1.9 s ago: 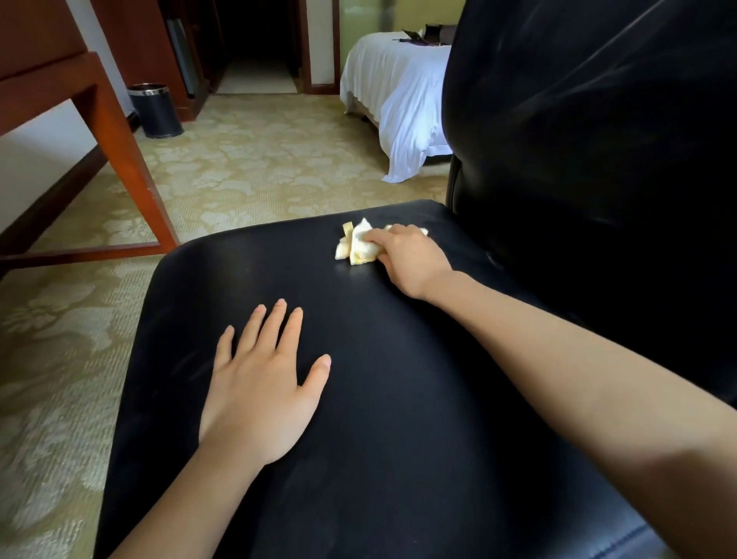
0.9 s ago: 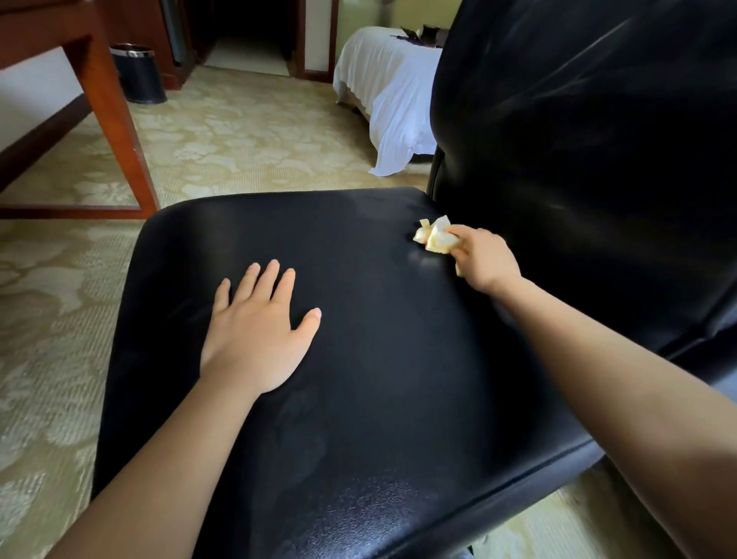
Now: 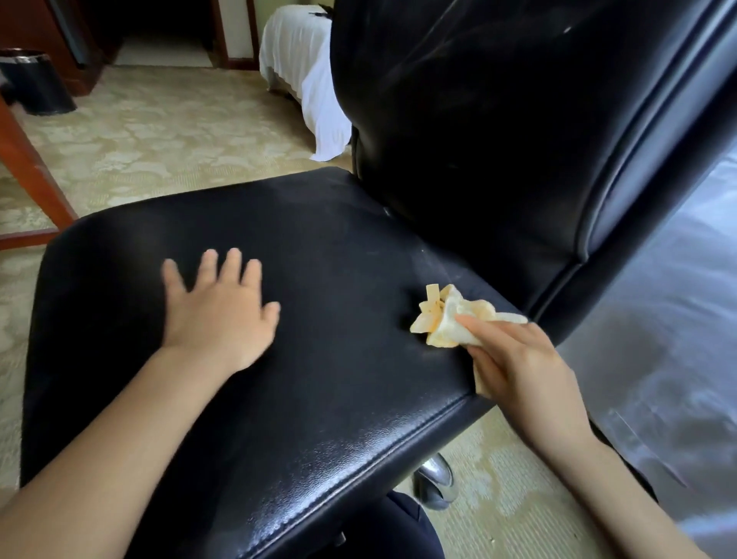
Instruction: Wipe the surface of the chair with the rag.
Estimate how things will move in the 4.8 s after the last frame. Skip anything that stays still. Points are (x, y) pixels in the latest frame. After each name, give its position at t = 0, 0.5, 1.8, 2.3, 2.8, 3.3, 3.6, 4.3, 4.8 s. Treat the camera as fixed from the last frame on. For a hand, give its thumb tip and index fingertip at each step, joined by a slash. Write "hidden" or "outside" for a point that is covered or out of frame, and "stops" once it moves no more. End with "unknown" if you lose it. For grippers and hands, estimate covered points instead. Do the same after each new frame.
pale yellow rag: (451, 317) (392, 235) (441, 258) (430, 252) (483, 343) (462, 361) (515, 308) (451, 377) (496, 343)
black leather office chair: (368, 265) (365, 262) (385, 269) (382, 268) (391, 271) (393, 272) (394, 271) (399, 275) (403, 272)
left hand: (285, 291)/(262, 250) (368, 312)/(341, 269) stops
right hand: (464, 342)/(453, 314) (421, 246)/(396, 237) (473, 269)/(451, 246) (465, 275)/(442, 253) (507, 417)/(484, 378) (479, 386)/(479, 356) (527, 332)/(525, 305) (463, 413)/(462, 376) (509, 370)/(509, 342)

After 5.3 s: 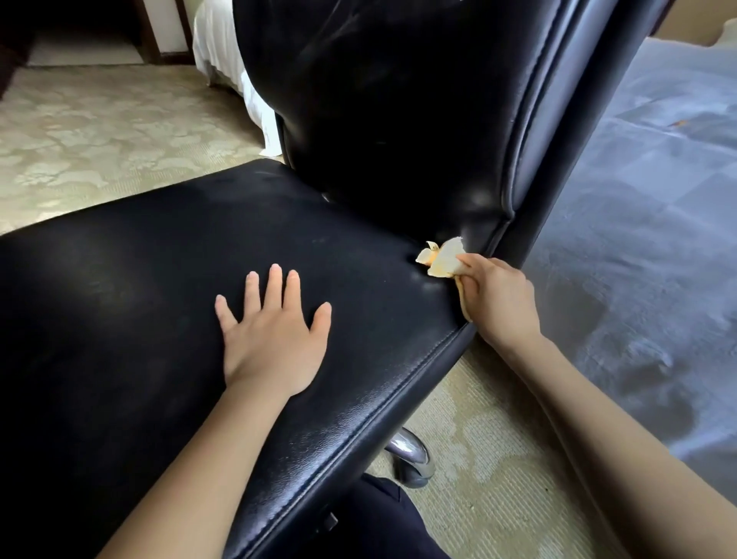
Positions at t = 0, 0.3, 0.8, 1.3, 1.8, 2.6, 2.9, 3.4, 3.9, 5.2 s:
pale yellow rag: (446, 259) (435, 240) (354, 223) (272, 368) (366, 265) (284, 373) (327, 328) (221, 305) (38, 345) outside
black leather office chair: (340, 254) (337, 241) (275, 240) (263, 244) (228, 261) (118, 314) (129, 303) (63, 340) (6, 324) (15, 326)
left hand: (323, 299)/(289, 263) (337, 298)/(300, 262) (142, 330)/(111, 291) (56, 358)/(18, 324) (113, 422)/(45, 375) outside/(257, 494) (119, 484)/(87, 418) (202, 509)/(144, 437) (174, 552)/(174, 465) (157, 553)/(182, 477)
right hand: (461, 268)/(455, 260) (456, 246)/(442, 244) (375, 231)/(368, 226) (313, 390)/(289, 374) (393, 271)/(383, 264) (311, 398)/(291, 369) (348, 340)/(338, 312) (241, 308)/(232, 290) (85, 338)/(51, 339) (18, 420)/outside

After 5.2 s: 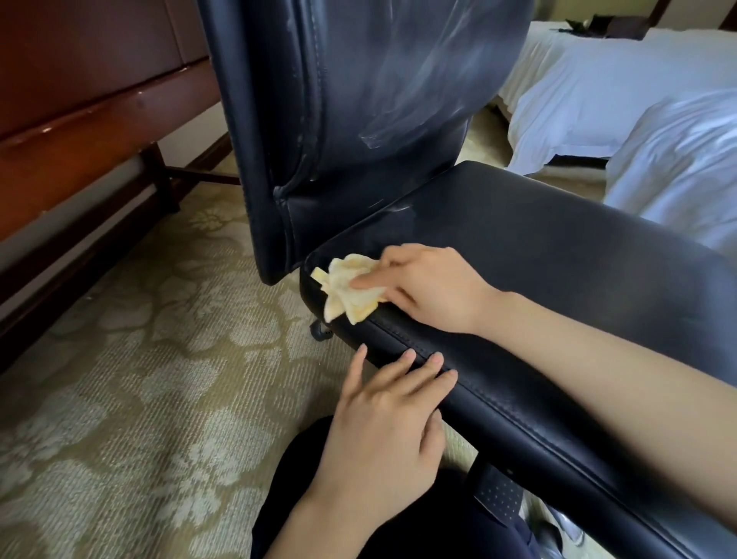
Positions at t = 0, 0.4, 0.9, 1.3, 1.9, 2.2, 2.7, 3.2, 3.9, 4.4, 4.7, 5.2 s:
pale yellow rag: (349, 288) (417, 261) (434, 194) (369, 211) (392, 254) (427, 205) (357, 220) (325, 254) (401, 221) (406, 191) (382, 207) (328, 251)
black leather office chair: (420, 225) (419, 216) (403, 211) (393, 234) (396, 210) (391, 220) (385, 241) (396, 201) (393, 234) (389, 221) (387, 225) (399, 208)
left hand: (431, 411)/(452, 376) (386, 314)/(373, 281) (380, 317)/(370, 293) (372, 314)/(370, 292) (362, 311)/(369, 290) (363, 311)/(370, 290) (365, 312)/(371, 293) (363, 313)/(369, 294) (363, 313)/(370, 293) (364, 315)/(370, 294) (362, 317)/(371, 296) (381, 329)/(359, 287)
right hand: (377, 282)/(346, 273) (442, 265)/(421, 255) (450, 199)/(444, 199) (380, 213)/(385, 208) (414, 258)/(398, 244) (442, 211)/(439, 201) (376, 212)/(357, 209) (340, 248)/(317, 240) (422, 218)/(415, 215) (418, 198)/(409, 197) (383, 208)/(381, 204) (333, 254)/(314, 247)

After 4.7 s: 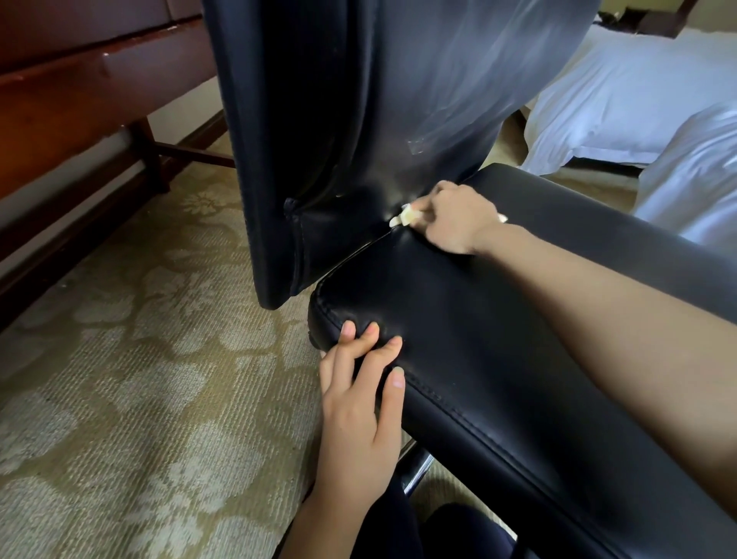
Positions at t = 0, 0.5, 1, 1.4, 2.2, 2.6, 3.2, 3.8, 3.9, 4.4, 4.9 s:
pale yellow rag: (408, 217) (348, 275) (400, 359) (616, 515) outside outside (677, 378) outside outside outside outside
black leather office chair: (426, 251) (451, 237) (446, 266) (474, 284) (546, 331) (575, 311) (580, 317) (571, 306) (565, 306) (569, 313) (582, 295)
left hand: (390, 369)/(399, 338) (417, 391)/(391, 333) (433, 426)/(351, 373) (428, 422)/(329, 376) (706, 498)/(636, 383) (719, 505)/(637, 386) (695, 498)/(614, 392) (681, 491)/(603, 397) (676, 489)/(601, 396) (682, 493)/(604, 397) (639, 478)/(580, 388)
right hand: (410, 218)/(405, 212) (354, 281)/(330, 268) (425, 393)/(388, 378) outside/(597, 547) outside outside/(732, 462) (682, 399)/(663, 367) outside outside outside outside

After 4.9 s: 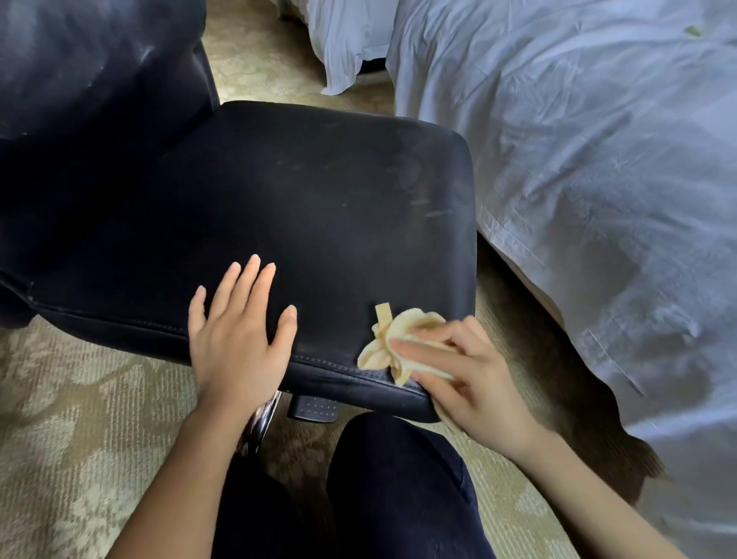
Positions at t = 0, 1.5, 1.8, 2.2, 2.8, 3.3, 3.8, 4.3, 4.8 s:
pale yellow rag: (404, 345) (374, 328) (365, 280) (355, 193) (340, 282) (361, 395) (296, 240) hidden hidden
black leather office chair: (196, 202) (197, 201) (201, 201) (202, 200) (202, 196) (199, 195) (195, 200) (78, 20) (78, 20)
left hand: (287, 304)/(264, 265) (286, 301)/(264, 257) (285, 300)/(266, 257) (286, 301)/(265, 256) (284, 297)/(264, 257) (283, 299)/(265, 256) (264, 286)/(280, 273) unknown
right hand: (413, 367)/(395, 338) (390, 351)/(359, 335) (375, 285)/(360, 274) (370, 190)/(350, 192) (353, 297)/(331, 290) (350, 387)/(333, 384) (289, 207)/(296, 209) unknown

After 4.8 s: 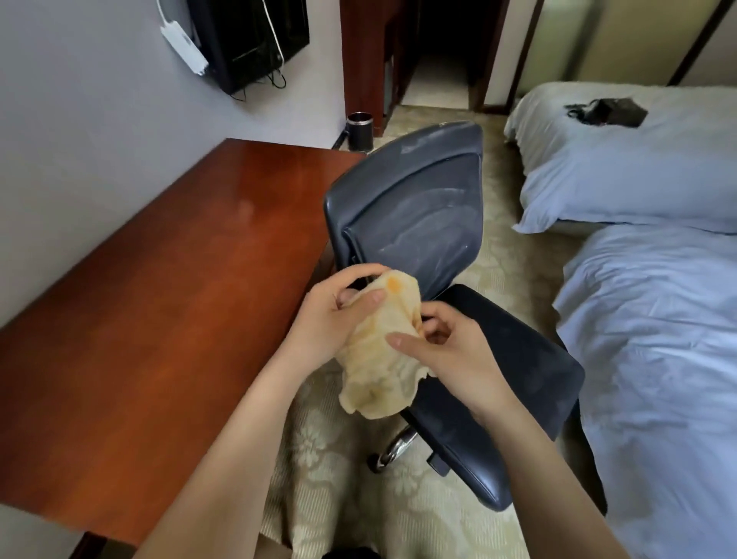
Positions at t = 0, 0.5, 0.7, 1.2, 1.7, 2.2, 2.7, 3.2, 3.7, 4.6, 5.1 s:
pale yellow rag: (381, 343) (386, 315) (401, 292) (390, 143) (357, 167) (359, 192) (379, 197) (409, 157) (379, 192) (420, 138) (392, 150)
black leather office chair: (432, 288) (432, 288) (432, 288) (432, 288) (432, 288) (439, 273) (439, 274) (419, 296) (429, 293) (414, 288) (412, 290)
left hand: (381, 293)/(391, 274) (303, 269)/(311, 261) (298, 248)/(310, 240) (308, 191)/(321, 183) (340, 144)/(352, 145) (376, 120)/(383, 140) (379, 124)/(383, 142) (373, 187)/(364, 153) (369, 154)/(381, 142) (374, 159)/(374, 148) (374, 159)/(373, 145)
right hand: (386, 339)/(397, 317) (404, 292)/(409, 286) (409, 273)/(416, 261) (381, 150)/(394, 129) (346, 187)/(345, 159) (353, 211)/(345, 188) (381, 191)/(383, 174) (412, 147)/(417, 138) (372, 215)/(368, 186) (422, 154)/(413, 131) (408, 180)/(382, 142)

